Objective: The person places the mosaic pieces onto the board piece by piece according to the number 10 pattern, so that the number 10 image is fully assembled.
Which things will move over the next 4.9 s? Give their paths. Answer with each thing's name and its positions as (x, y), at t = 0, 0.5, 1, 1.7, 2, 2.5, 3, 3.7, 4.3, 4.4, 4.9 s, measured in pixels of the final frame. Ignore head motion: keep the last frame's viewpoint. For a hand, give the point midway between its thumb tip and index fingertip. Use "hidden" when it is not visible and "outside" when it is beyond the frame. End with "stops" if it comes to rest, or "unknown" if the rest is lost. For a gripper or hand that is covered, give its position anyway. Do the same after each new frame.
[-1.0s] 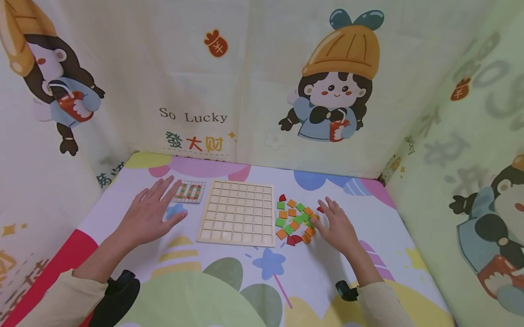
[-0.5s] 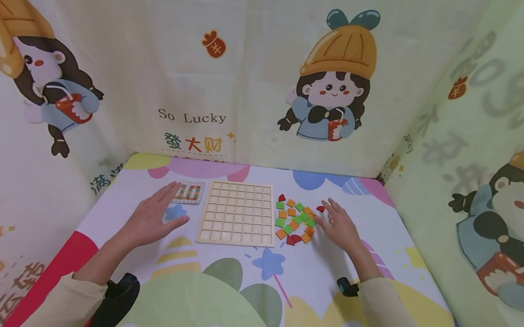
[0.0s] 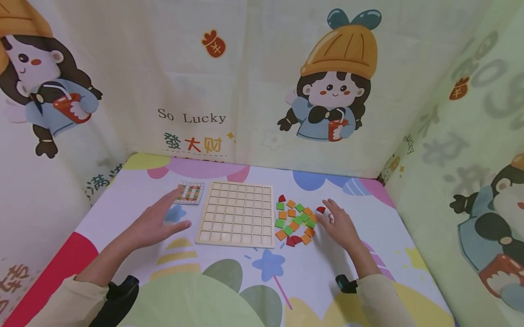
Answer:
red quarter-circle mosaic piece: (321, 209) (321, 209) (321, 209) (321, 209) (321, 209) (321, 209) (320, 209) (320, 210) (312, 207) (309, 206) (289, 203)
left hand: (184, 207) (189, 213) (193, 221) (198, 225) (200, 227) stops
right hand: (321, 209) (323, 210) (322, 211) (321, 210) (321, 211) (319, 213) (320, 211) (321, 213) (312, 211) (308, 210) (287, 207)

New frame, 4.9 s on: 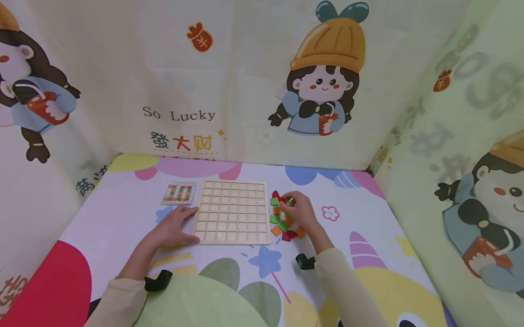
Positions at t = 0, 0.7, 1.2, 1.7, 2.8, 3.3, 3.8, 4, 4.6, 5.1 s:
red quarter-circle mosaic piece: (282, 199) (268, 197) (261, 194) (255, 193) (250, 193) stops
right hand: (280, 203) (266, 200) (259, 198) (254, 196) (250, 195) (250, 195) (254, 194) (259, 194) (275, 196) (276, 193)

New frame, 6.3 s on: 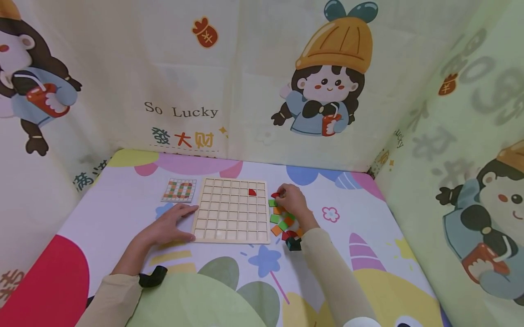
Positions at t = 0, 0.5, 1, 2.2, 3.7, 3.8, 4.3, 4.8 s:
red quarter-circle mosaic piece: (275, 194) (271, 192) (259, 193) (242, 193) (234, 192) stops
right hand: (276, 197) (270, 194) (259, 194) (242, 193) (233, 194) (233, 194) (238, 193) (257, 197)

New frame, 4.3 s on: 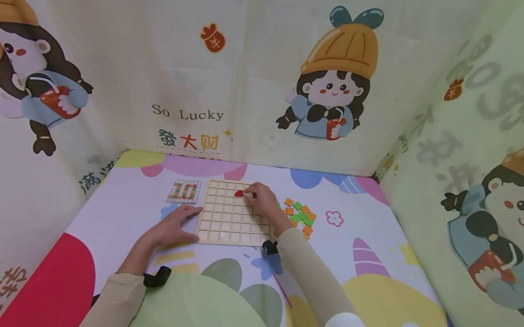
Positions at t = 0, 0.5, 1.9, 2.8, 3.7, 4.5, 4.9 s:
orange square mosaic piece: (289, 212) hidden (290, 212) (280, 207) (257, 194) (248, 193) (247, 194)
right hand: (243, 195) (261, 199) (289, 213) (278, 209) (258, 196) (247, 195) (247, 195)

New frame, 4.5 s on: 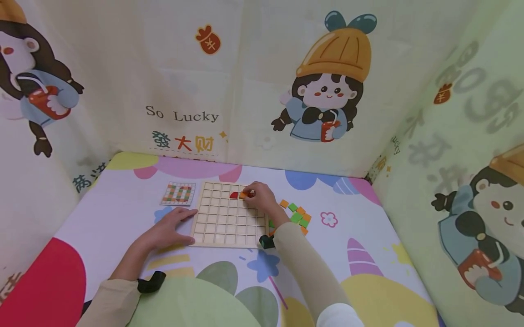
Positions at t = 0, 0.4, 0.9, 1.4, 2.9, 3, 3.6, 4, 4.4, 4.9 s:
green square mosaic piece: (272, 207) (272, 207) (272, 207) (272, 207) (272, 206) (273, 206) (272, 207) (271, 204) (260, 205) (257, 205)
right hand: (242, 197) (242, 196) (231, 197) (230, 197) (271, 207) (271, 207) (271, 209) (269, 206) (257, 206) (255, 207)

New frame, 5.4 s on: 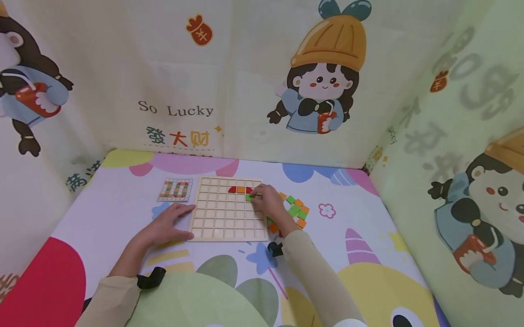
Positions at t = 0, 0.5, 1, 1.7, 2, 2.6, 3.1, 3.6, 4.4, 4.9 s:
green square mosaic piece: (272, 216) (272, 216) (272, 216) (272, 216) (271, 217) (271, 217) (270, 212) (261, 205) (249, 198) (248, 196)
right hand: (249, 200) (249, 200) (262, 202) (271, 217) (270, 220) (269, 221) (268, 215) (259, 207) (248, 199) (249, 197)

